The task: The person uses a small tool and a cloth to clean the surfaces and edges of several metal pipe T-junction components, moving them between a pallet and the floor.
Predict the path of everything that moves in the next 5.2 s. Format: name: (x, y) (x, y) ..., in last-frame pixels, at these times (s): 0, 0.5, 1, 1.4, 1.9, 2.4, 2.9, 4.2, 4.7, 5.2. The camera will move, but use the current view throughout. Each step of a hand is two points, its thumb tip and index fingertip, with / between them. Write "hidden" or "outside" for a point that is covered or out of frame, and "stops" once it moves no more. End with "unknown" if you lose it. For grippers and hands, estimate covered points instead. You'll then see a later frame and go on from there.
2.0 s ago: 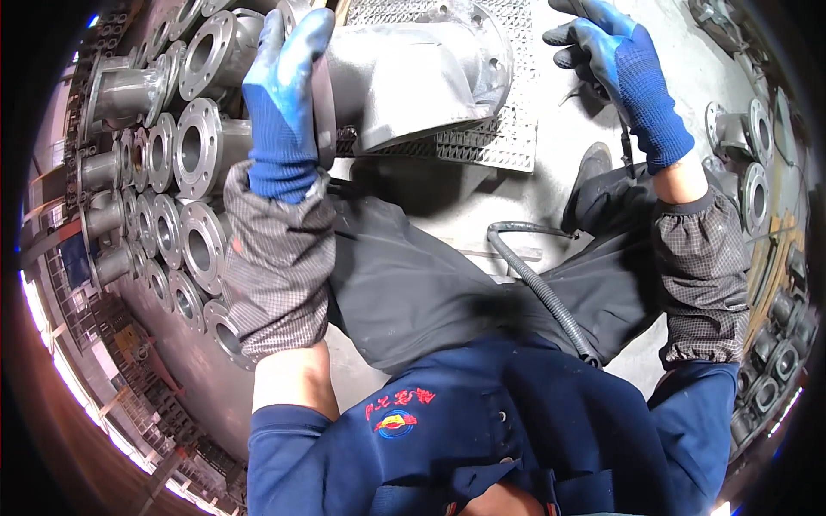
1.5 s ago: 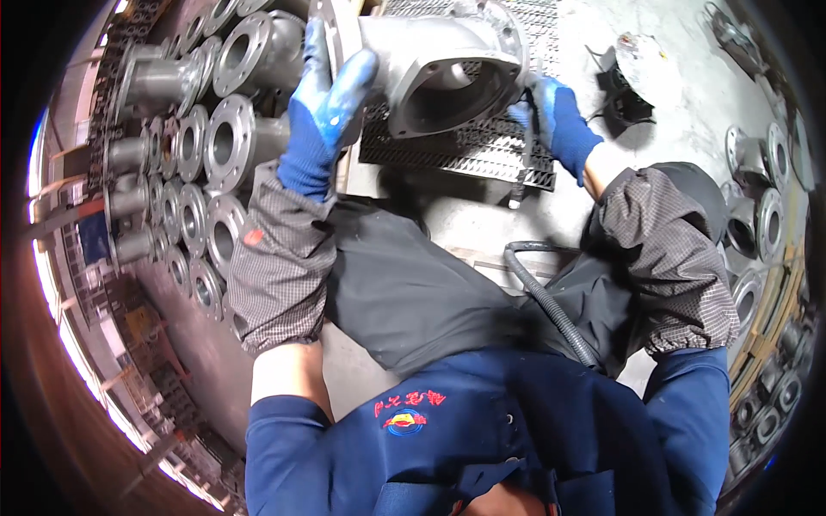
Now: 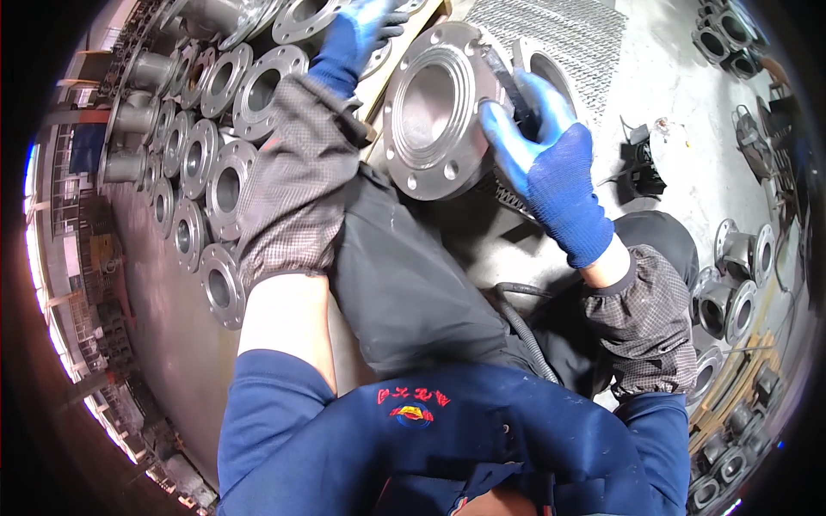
flanged metal T-junction pipe: (471, 110) (471, 166) (573, 160) (593, 155) (598, 121) (566, 65) (488, 84) (515, 114) (65, 270) (167, 132)
thin black scraper tool: (508, 88) (610, 101) (656, 119) (665, 132) (641, 117) (614, 102) (560, 91) (642, 115) (553, 69) (426, 38)
left hand: outside (437, 54)/(443, 29) (502, 114)/(512, 78) (570, 106)/(566, 121) (599, 31)/(606, 38) outside/(477, 1) (410, 50)/(422, 44) (497, 69)/(493, 81) (160, 102)/(182, 78) (126, 137)/(141, 115)
right hand: (487, 111)/(516, 73) (588, 114)/(587, 84) (638, 118)/(631, 108) (644, 134)/(641, 132) (660, 127)/(645, 129) (602, 75)/(608, 56) (540, 47)/(533, 63) (623, 121)/(615, 119) outside (216, 9)/(219, 13)

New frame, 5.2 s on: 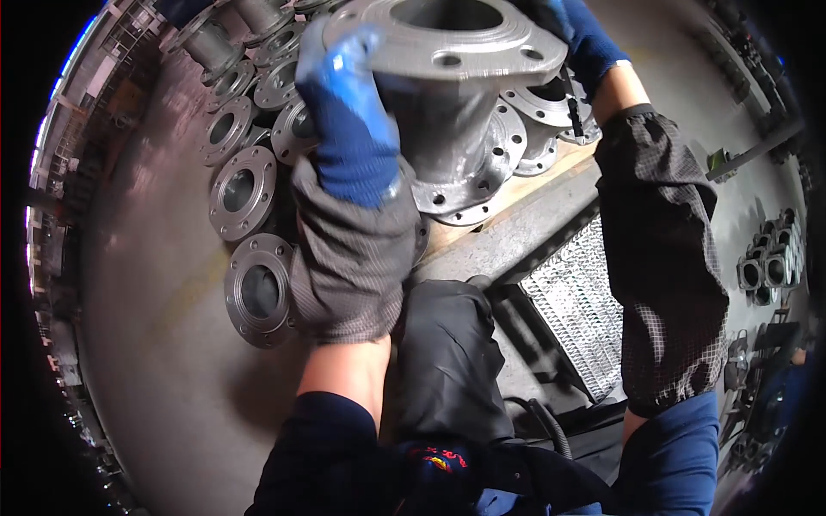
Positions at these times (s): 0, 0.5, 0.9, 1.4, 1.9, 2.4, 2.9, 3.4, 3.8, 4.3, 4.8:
flanged metal T-junction pipe: (449, 103) (413, 53) (416, 40) (428, 15) (452, 30) (437, 23) stops
flanged metal T-junction pipe: (707, 479) (707, 479) (707, 479) (707, 479) (707, 479) (707, 479) outside outside (634, 496) (631, 471) (659, 480)
thin black scraper tool: (660, 246) (604, 160) (649, 367) (628, 421) (602, 472) outside outside outside outside (577, 458) (598, 468)
left hand: (357, 22)/(371, 15) outside outside outside (524, 48)/(522, 46) (677, 405)/(686, 397) outside outside (588, 473)/(588, 477) (615, 416)/(622, 395) (634, 417)/(621, 409)
right hand: (514, 4)/(507, 8) (594, 115)/(573, 122) (671, 325)/(655, 319) (656, 403)/(642, 392) (623, 462)/(611, 444) outside/(677, 514) outside outside (654, 515)/(653, 501) (591, 455)/(589, 444) (618, 462)/(619, 448)

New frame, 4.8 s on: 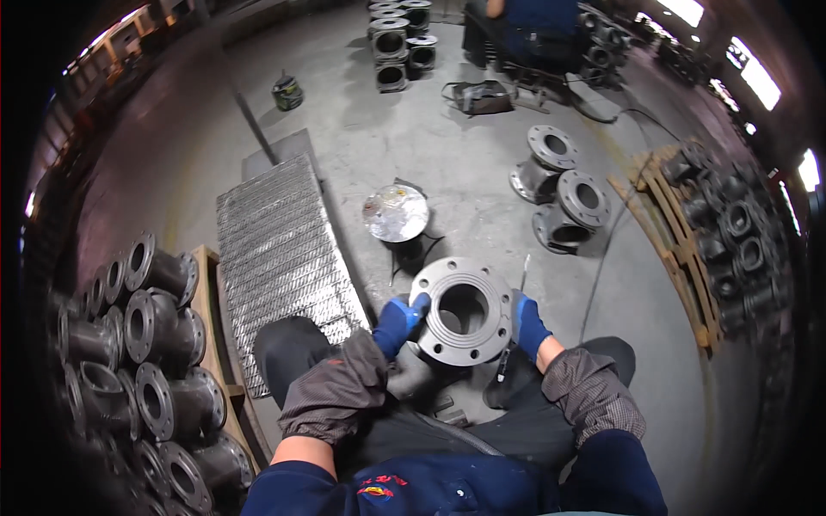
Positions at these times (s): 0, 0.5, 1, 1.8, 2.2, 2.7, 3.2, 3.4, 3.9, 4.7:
flanged metal T-junction pipe: (456, 317) (370, 282) (301, 295) (305, 303) (298, 298) (313, 308) (345, 318) (381, 309) (323, 331) (279, 312)
thin black scraper tool: (515, 316) (439, 272) (333, 245) (351, 264) (356, 276) (343, 251) (338, 222) (371, 212) (326, 262) (300, 270)
left hand: (432, 295)/(428, 303) (306, 290)/(316, 297) (253, 335)/(265, 337) (242, 313)/(251, 313) (226, 294)/(243, 299) (230, 305)/(239, 292) (255, 311)/(246, 291) (277, 287)/(274, 275) (229, 327)/(221, 309) (283, 344)/(219, 310)
right hand: (515, 290)/(497, 290) (426, 241)/(407, 244) (312, 237)/(322, 238) (315, 252)/(318, 247) (318, 244)/(314, 235) (325, 257)/(318, 245) (343, 264)/(327, 238) (379, 257)/(360, 227) (310, 264)/(293, 255) (270, 258)/(259, 255)

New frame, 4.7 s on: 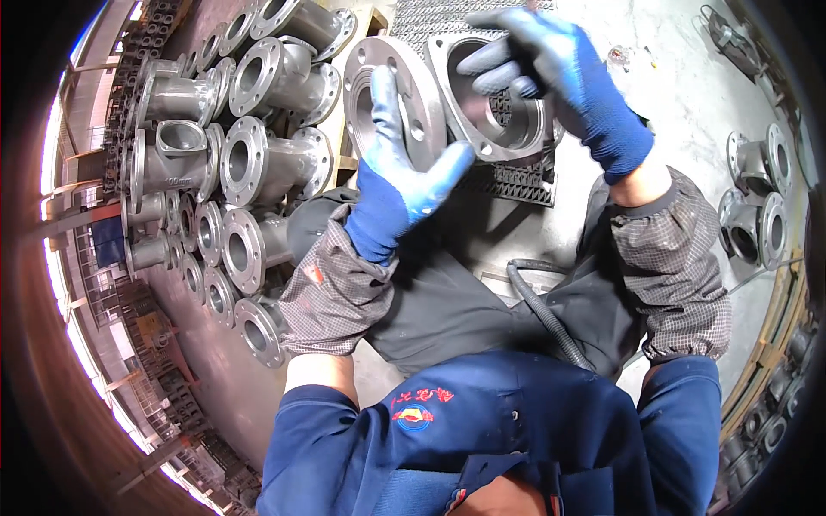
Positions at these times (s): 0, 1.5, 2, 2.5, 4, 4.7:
flanged metal T-junction pipe: (458, 103) (402, 123) (401, 119) (421, 159) (411, 97) (420, 106)
thin black scraper tool: (542, 71) (515, 73) (512, 79) (532, 148) (572, 70) (565, 61)
left hand: (466, 149)/(385, 70) (305, 133)/(331, 115) (301, 133)/(330, 112) (312, 149)/(323, 122) (339, 62)/(332, 41) (311, 89)/(304, 67)
right hand: (508, 34)/(484, 23) (495, 66)/(486, 75) (498, 61)/(481, 69) (499, 145)/(492, 114) (538, 55)/(521, 34) (527, 62)/(506, 47)

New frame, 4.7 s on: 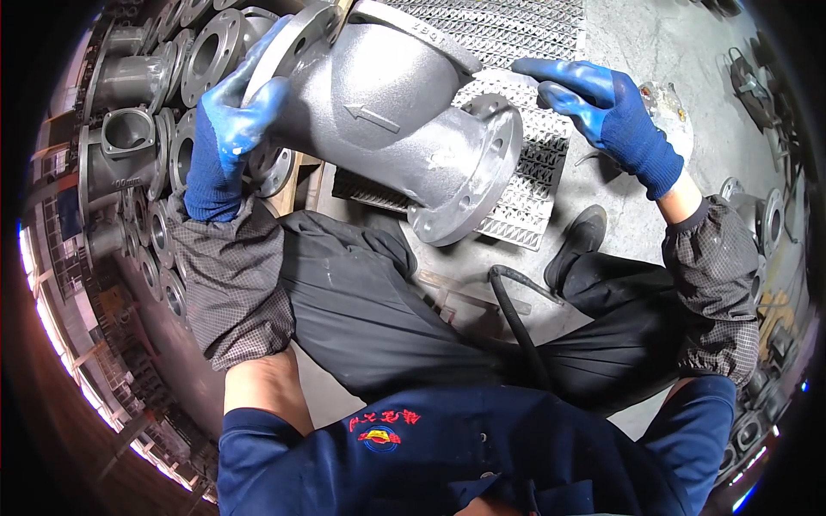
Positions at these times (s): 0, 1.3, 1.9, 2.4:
thin black scraper tool: (594, 106) (602, 104) (543, 75) (540, 72)
left hand: (259, 94)/(252, 61) (270, 94)/(265, 58) (274, 90)/(269, 49) (271, 99)/(267, 60)
right hand: (544, 95)/(521, 68) (539, 91)/(520, 69) (463, 89)/(484, 19) (469, 65)/(475, 26)

